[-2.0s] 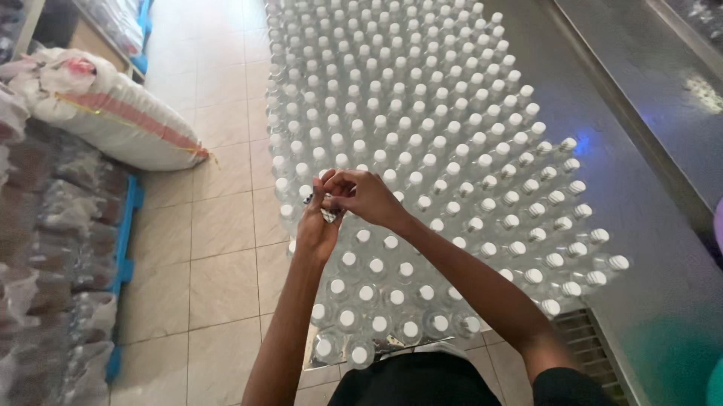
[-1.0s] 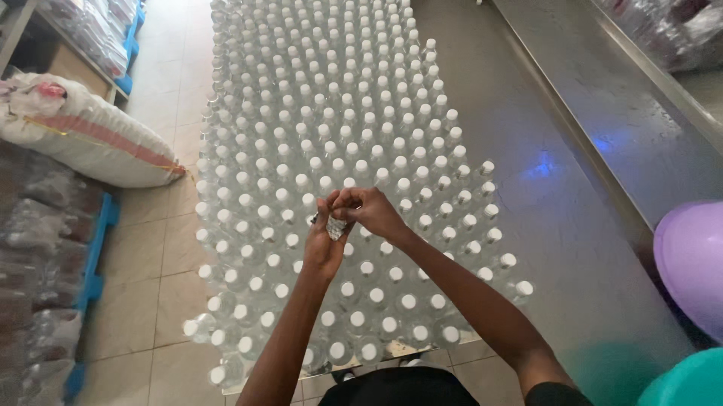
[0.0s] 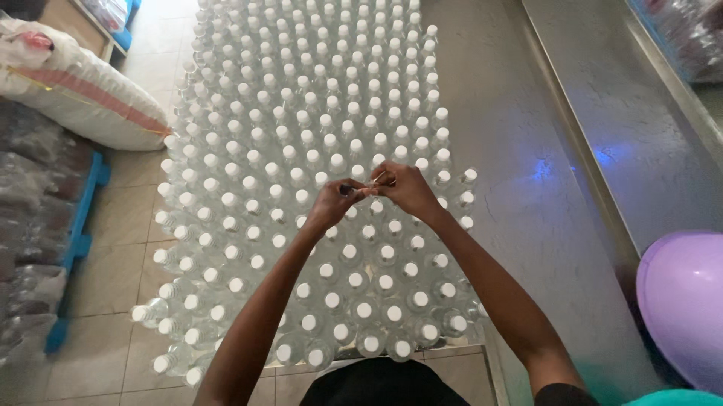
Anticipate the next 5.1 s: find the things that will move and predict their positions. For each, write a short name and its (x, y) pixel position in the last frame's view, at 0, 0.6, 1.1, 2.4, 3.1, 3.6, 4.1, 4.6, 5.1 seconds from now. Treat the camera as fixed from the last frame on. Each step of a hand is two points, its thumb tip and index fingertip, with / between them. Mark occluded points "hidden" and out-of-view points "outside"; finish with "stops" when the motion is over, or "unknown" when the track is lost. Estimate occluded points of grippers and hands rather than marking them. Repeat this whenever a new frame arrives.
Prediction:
bundle of patterned cap seals: (345, 191) (280, 181) (262, 183) (278, 183) (274, 181) (275, 183) (275, 183) (279, 185) (282, 188)
clear plastic cap seal: (369, 186) (306, 180) (293, 180) (300, 181) (294, 180) (293, 183) (294, 184) (296, 187) (296, 190)
left hand: (371, 193)/(367, 190) (300, 175)/(303, 178) (285, 183)/(287, 179) (295, 188)/(299, 180) (294, 184)/(294, 174) (295, 186)/(293, 178) (293, 189)/(294, 180) (295, 192)/(297, 184) (294, 196)/(298, 188)
right hand: (370, 193)/(370, 178) (310, 185)/(311, 178) (295, 182)/(294, 173) (305, 186)/(308, 183) (296, 182)/(296, 182) (294, 185)/(295, 182) (298, 185)/(298, 182) (295, 188)/(295, 184) (295, 190)/(292, 182)

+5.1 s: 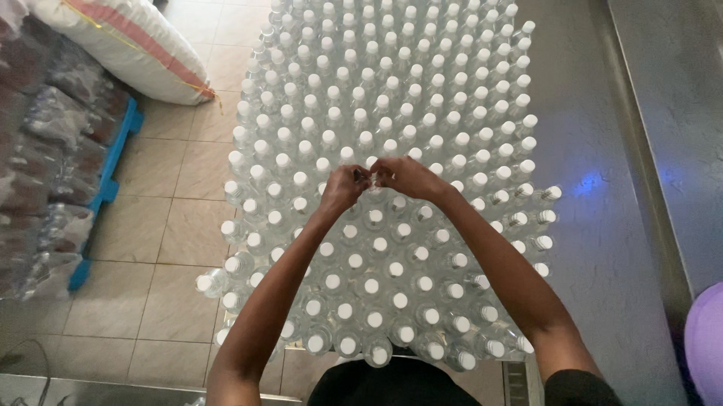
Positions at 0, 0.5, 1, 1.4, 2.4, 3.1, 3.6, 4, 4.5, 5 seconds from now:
bundle of patterned cap seals: (358, 176) (353, 177) (255, 251) (292, 259) (360, 249) (402, 240) (412, 201) (401, 179) (400, 171) (403, 168)
clear plastic cap seal: hidden hidden hidden hidden (371, 235) (431, 233) (443, 201) (432, 182) (427, 183) (422, 178)
left hand: (370, 187)/(374, 179) (363, 187)/(363, 174) (285, 243)/(286, 230) (296, 237)/(307, 227) (359, 227)/(377, 213) (425, 238)/(425, 236) (439, 204)/(435, 198) (424, 186)/(421, 179) (423, 183)/(420, 175) (419, 176)/(420, 170)
right hand: (378, 183)/(375, 173) (377, 195)/(371, 178) (378, 199)/(371, 185) (378, 200)/(370, 185) (367, 238)/(370, 230) (434, 237)/(428, 226) (446, 209)/(440, 195) (438, 188)/(438, 180) (436, 186)/(437, 182) (434, 174)/(434, 173)

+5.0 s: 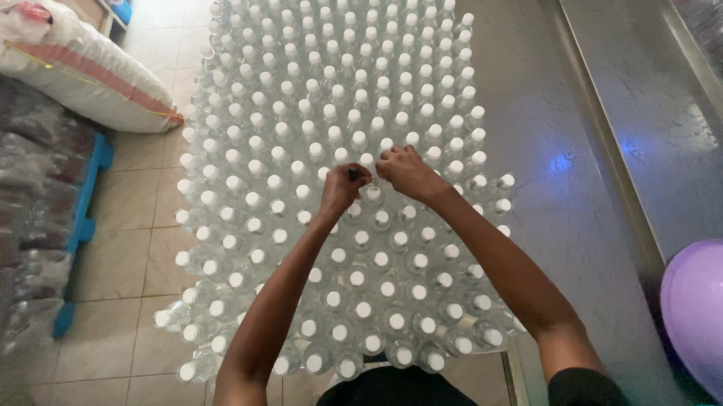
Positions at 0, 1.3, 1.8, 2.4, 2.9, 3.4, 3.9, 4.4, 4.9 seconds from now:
bundle of patterned cap seals: (354, 175) (324, 193) (316, 240) (356, 250) (362, 230) (379, 205) (396, 174) (390, 170) (398, 173)
clear plastic cap seal: hidden hidden hidden (367, 236) (387, 224) (407, 208) (424, 183) (412, 175) (408, 183)
left hand: (370, 181)/(371, 175) (340, 199)/(339, 187) (321, 220)/(330, 208) (353, 224)/(368, 213) (388, 229)/(387, 224) (405, 207)/(402, 203) (419, 185)/(419, 178) (405, 178)/(406, 174) (400, 177)/(401, 179)
right hand: (387, 177)/(386, 176) (378, 201)/(369, 188) (374, 206)/(364, 187) (365, 242)/(370, 230) (390, 241)/(384, 221) (412, 216)/(411, 208) (431, 188)/(432, 184) (421, 179)/(423, 178) (414, 189)/(414, 181)

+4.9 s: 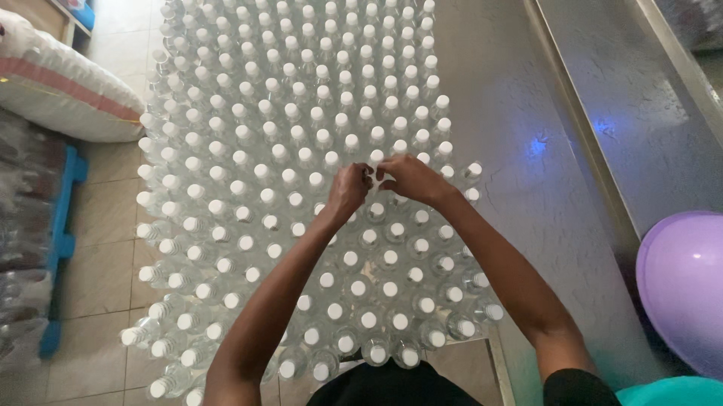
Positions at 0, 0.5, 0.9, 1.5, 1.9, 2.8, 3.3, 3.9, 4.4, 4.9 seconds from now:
bundle of patterned cap seals: (367, 171) (367, 178) (351, 175) (311, 224) (312, 236) (323, 225) (363, 206) (377, 187) (371, 167) (373, 156)
clear plastic cap seal: hidden hidden hidden hidden (321, 229) (355, 222) (393, 207) (410, 188) (403, 166) (404, 162)
left hand: (369, 175)/(371, 177) (371, 188)/(367, 184) (369, 179)/(368, 168) (308, 203)/(321, 191) (309, 212)/(324, 198) (349, 225)/(348, 220) (391, 212)/(384, 203) (406, 187)/(403, 183) (396, 167)/(400, 163) (398, 164)/(395, 156)
right hand: (382, 187)/(381, 179) (380, 194)/(372, 173) (385, 193)/(373, 172) (356, 200)/(352, 189) (309, 237)/(314, 221) (356, 232)/(355, 214) (395, 214)/(395, 199) (413, 192)/(412, 186) (407, 171)/(410, 168) (412, 165)/(417, 161)

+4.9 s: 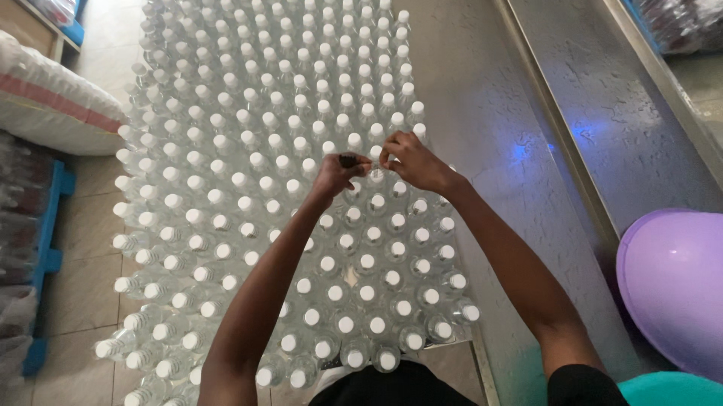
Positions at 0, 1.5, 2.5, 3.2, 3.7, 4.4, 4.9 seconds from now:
bundle of patterned cap seals: (347, 161) (352, 163) (279, 194) (296, 220) (312, 229) (327, 206) (364, 186)
clear plastic cap seal: hidden hidden hidden hidden (322, 220) (353, 202) (385, 188)
left hand: (371, 168)/(368, 160) (359, 167)/(361, 167) (301, 193)/(309, 185) (291, 194)/(311, 184) (310, 203)/(329, 196) (341, 197)/(350, 201) (383, 196)/(384, 189)
right hand: (384, 169)/(388, 165) (376, 186)/(364, 164) (375, 185)/(368, 179) (300, 220)/(303, 203) (320, 220)/(328, 210) (352, 213)/(356, 191) (387, 200)/(382, 181)

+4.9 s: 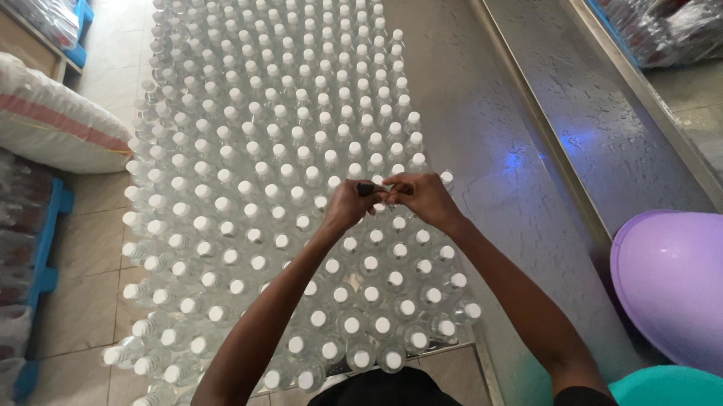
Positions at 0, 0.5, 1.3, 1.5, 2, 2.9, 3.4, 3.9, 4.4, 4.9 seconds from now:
bundle of patterned cap seals: (365, 189) (367, 177) (379, 169) (381, 169) (378, 164) (383, 161) (388, 163) (378, 157) (292, 277) (259, 338)
clear plastic cap seal: (385, 191) (399, 181) (400, 172) (401, 171) (403, 167) (396, 164) (399, 169) (399, 169) (397, 174) hidden
left hand: (383, 198)/(384, 192) (398, 184)/(392, 178) (410, 180)/(401, 170) (409, 182)/(402, 168) (401, 169)/(398, 163) (392, 171)/(392, 169) (395, 168)/(392, 173) (385, 168)/(383, 163) (323, 265)/(319, 255) (284, 326)/(288, 313)
right hand: (387, 202)/(383, 184) (400, 190)/(401, 171) (402, 177)/(404, 170) (404, 172)/(407, 166) (407, 170)/(410, 165) (401, 167)/(401, 165) (405, 174)/(398, 164) (400, 179)/(391, 163) (401, 180)/(391, 175) (401, 182)/(391, 178)

